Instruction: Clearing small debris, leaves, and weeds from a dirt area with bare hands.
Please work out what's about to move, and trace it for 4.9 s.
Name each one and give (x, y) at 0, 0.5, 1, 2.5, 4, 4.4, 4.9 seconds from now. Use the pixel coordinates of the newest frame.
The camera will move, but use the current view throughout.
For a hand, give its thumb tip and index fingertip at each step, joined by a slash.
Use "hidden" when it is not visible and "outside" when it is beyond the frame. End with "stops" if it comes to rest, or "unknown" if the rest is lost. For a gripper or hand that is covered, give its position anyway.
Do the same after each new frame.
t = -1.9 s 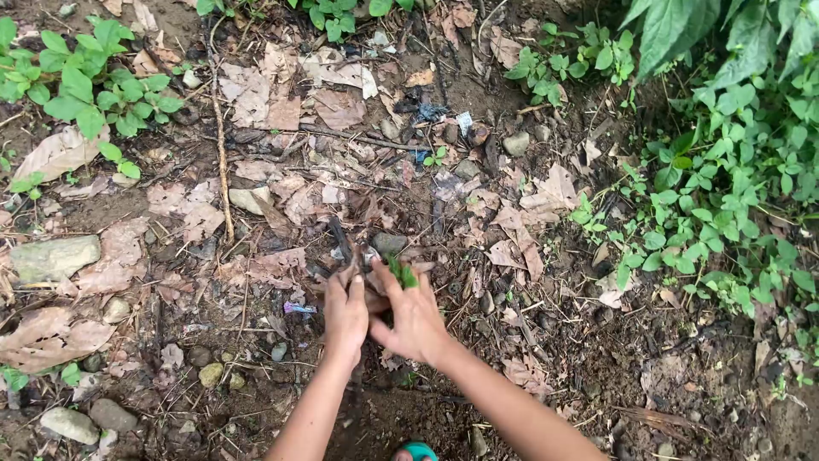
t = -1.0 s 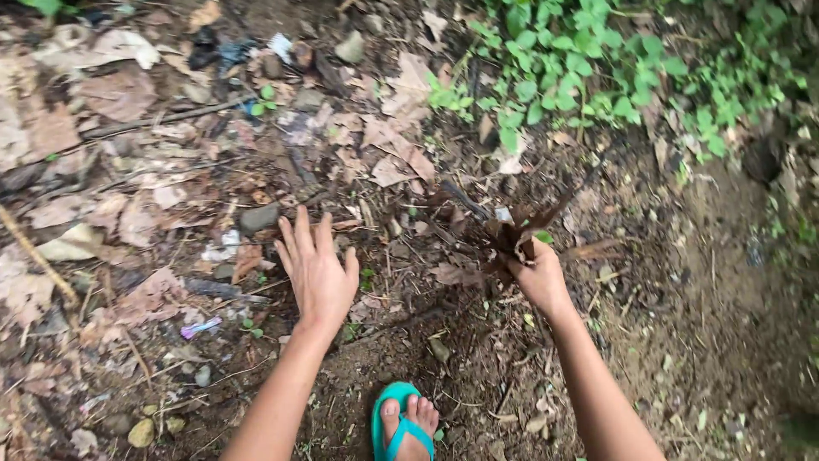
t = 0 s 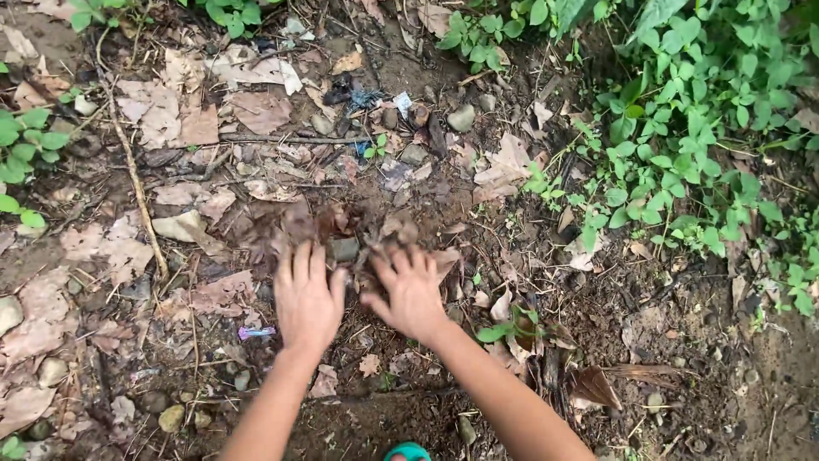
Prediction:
clump of brown dead leaves: (365, 241) (439, 296) (558, 312) (552, 349) stops
left hand: (339, 267)/(313, 244) (418, 343)/(420, 310) (530, 345)/(533, 298) (361, 326)/(358, 317) (319, 273)/(324, 262) (357, 275)/(358, 275) (289, 282)/(246, 250)
right hand: (367, 296)/(378, 253) (446, 344)/(446, 300) (571, 358)/(574, 320) (357, 280)/(335, 232) (396, 280)/(394, 265) (452, 273)/(443, 266) (396, 282)/(377, 258)

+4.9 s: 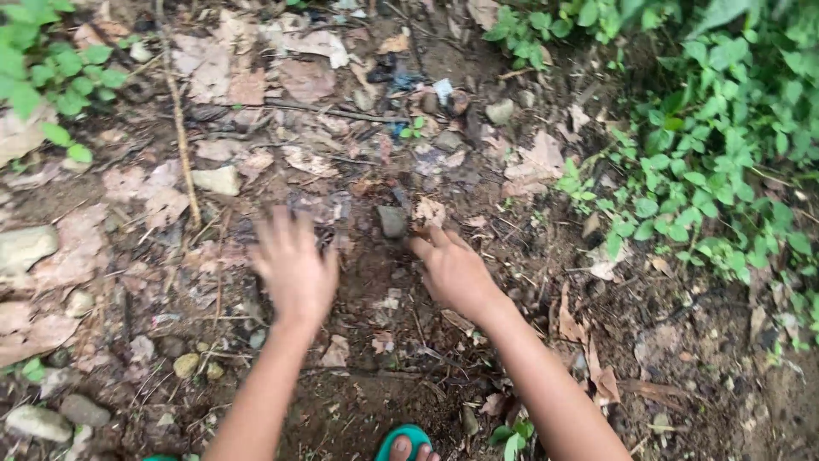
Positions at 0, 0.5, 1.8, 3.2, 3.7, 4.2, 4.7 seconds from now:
handful of dry twigs and bark: hidden hidden (303, 195) (459, 261) (624, 392) (610, 397) (610, 397)
left hand: (331, 250)/(298, 213) (247, 266)/(189, 232) (279, 300)/(274, 262) (396, 261)/(385, 245) (531, 333)/(530, 311) (423, 303)/(438, 269) (401, 278)/(382, 245)
right hand: (432, 265)/(417, 240) (333, 173)/(345, 126) (285, 312)/(282, 249) (470, 280)/(471, 250) (611, 406)/(610, 388) (493, 308)/(496, 278) (480, 210)/(487, 208)

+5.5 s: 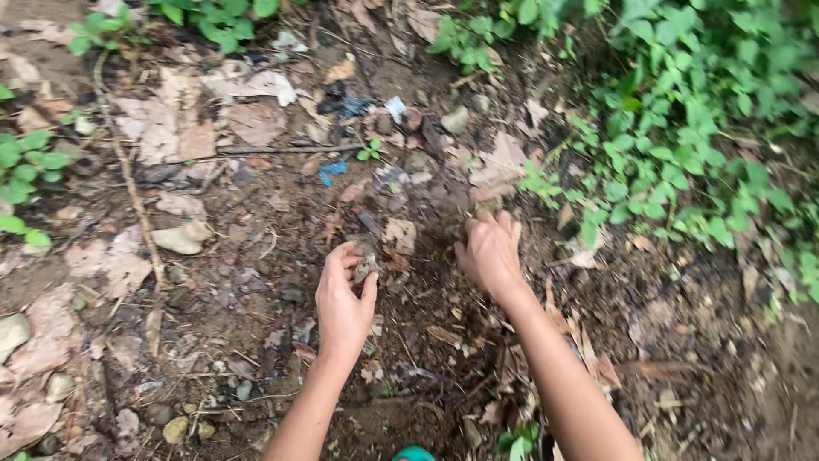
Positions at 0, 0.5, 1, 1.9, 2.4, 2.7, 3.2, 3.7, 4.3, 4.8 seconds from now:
left hand: (373, 274)/(347, 243) (494, 352)/(501, 314) (373, 375)/(337, 325) (323, 296)/(324, 283) (410, 297)/(413, 297) (469, 328)/(473, 304) (81, 404)/(73, 381) outside outside outside
right hand: (463, 240)/(473, 229) (520, 318)/(529, 291) (389, 295)/(404, 261) (389, 365)/(381, 341) (471, 311)/(478, 301) (481, 303)/(489, 282) (184, 349)/(137, 316) (46, 448)/outside outside/(7, 380) (13, 448)/(63, 449)

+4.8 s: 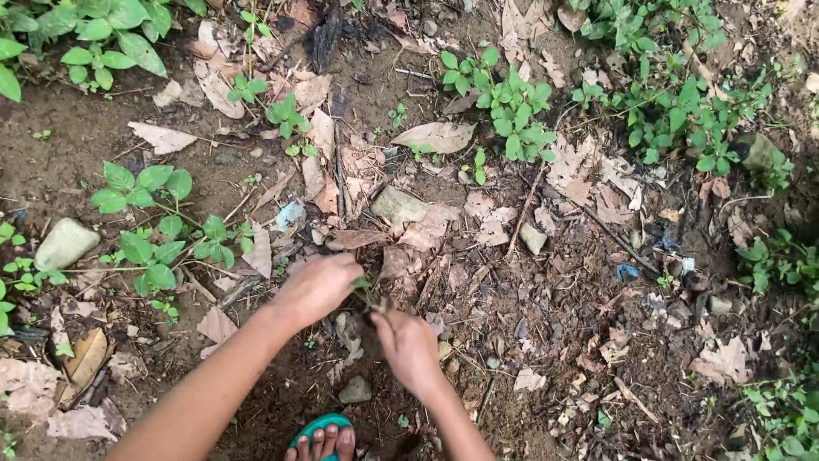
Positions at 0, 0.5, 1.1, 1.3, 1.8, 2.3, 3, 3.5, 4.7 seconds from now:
left hand: (345, 283)/(352, 284) (364, 274)/(340, 278) (359, 294)/(347, 282) (359, 298)/(348, 290) (359, 293)/(349, 279) (368, 294)/(362, 291) (355, 302)/(354, 300) (357, 327)/(354, 317) (350, 249)/(358, 236)
right hand: (379, 315)/(386, 336) (385, 292)/(376, 296) (383, 283)/(379, 283) (381, 285)/(378, 286) (387, 291)/(395, 277) (383, 294)/(381, 279) (386, 270)/(366, 276) (382, 284)/(377, 291) (437, 238)/(453, 223)

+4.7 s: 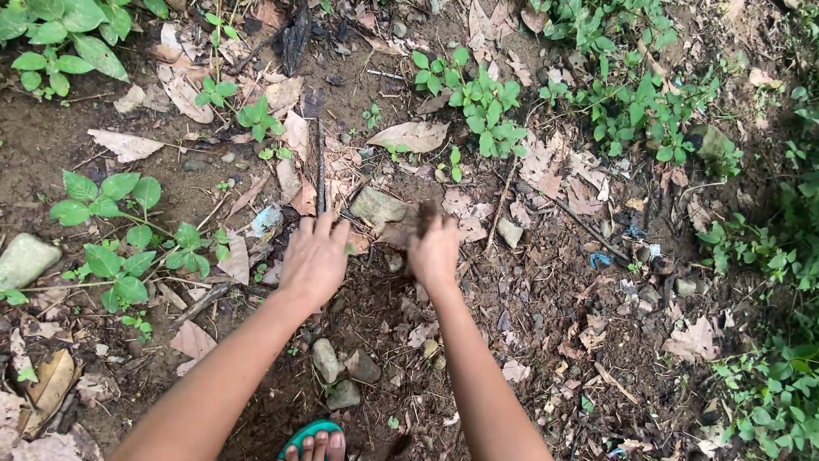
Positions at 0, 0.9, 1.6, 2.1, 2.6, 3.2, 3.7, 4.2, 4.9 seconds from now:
long light-brown stick: (507, 186) (507, 186) (507, 186) (452, 227) (406, 257) (363, 240) hidden hidden (528, 284)
thin dark stick: (320, 166) (320, 166) (320, 166) (320, 166) (320, 166) (320, 166) (320, 166) (330, 190) (514, 245)
small green weed: hidden hidden (376, 274) (376, 274) (376, 274) (376, 274) (369, 283) (364, 291) (441, 324)
handful of dry tan leaves: (407, 230) (417, 276) (401, 260) (401, 260) (401, 260) (401, 260) (401, 260) (377, 235) (470, 293)
left hand: (329, 246)/(336, 234) (338, 247)/(324, 207) (361, 246)/(344, 224) (363, 235)/(341, 216) (337, 226)/(318, 220) (309, 222)/(333, 227) (380, 225)/(384, 220) (342, 252)/(328, 210) (440, 278)/(457, 294)
right hand: (416, 234)/(431, 219) (390, 299)/(423, 279) (440, 243)/(440, 246) (413, 279)/(411, 279) (440, 302)/(435, 299) (380, 296)/(379, 293) (452, 247)/(444, 249) (406, 257)/(413, 225) (454, 286)/(474, 284)

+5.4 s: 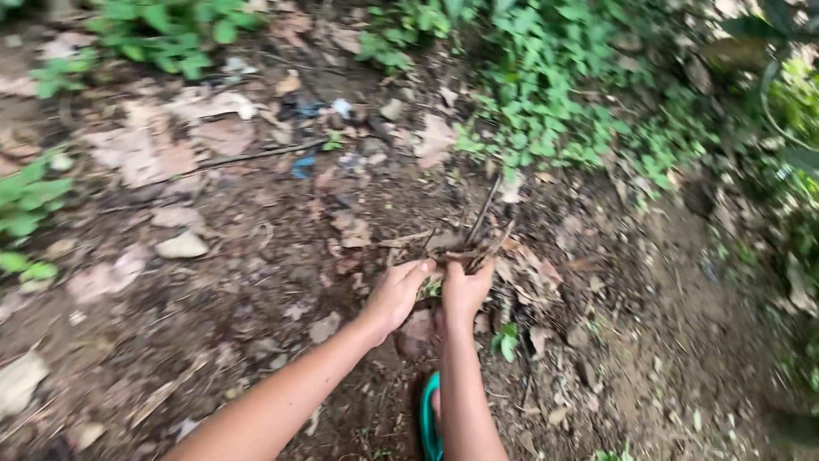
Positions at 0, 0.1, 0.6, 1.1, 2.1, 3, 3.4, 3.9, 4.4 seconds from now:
long light-brown stick: (496, 241) (529, 220) hidden hidden hidden hidden hidden hidden hidden
thin dark stick: (484, 211) (524, 191) hidden hidden hidden hidden hidden hidden hidden
small green weed: (431, 286) (462, 271) (480, 250) hidden hidden hidden hidden hidden hidden
handful of dry tan leaves: (454, 254) (492, 239) (508, 255) hidden hidden hidden hidden hidden hidden
left hand: (422, 265)/(433, 263) (444, 262)/(453, 261) (360, 262)/(359, 247) outside outside outside outside outside outside
right hand: (450, 258)/(463, 248) (487, 244)/(514, 227) (376, 256)/(409, 216) (133, 426)/(99, 388) (58, 440)/(44, 445) outside outside/(59, 460) outside outside

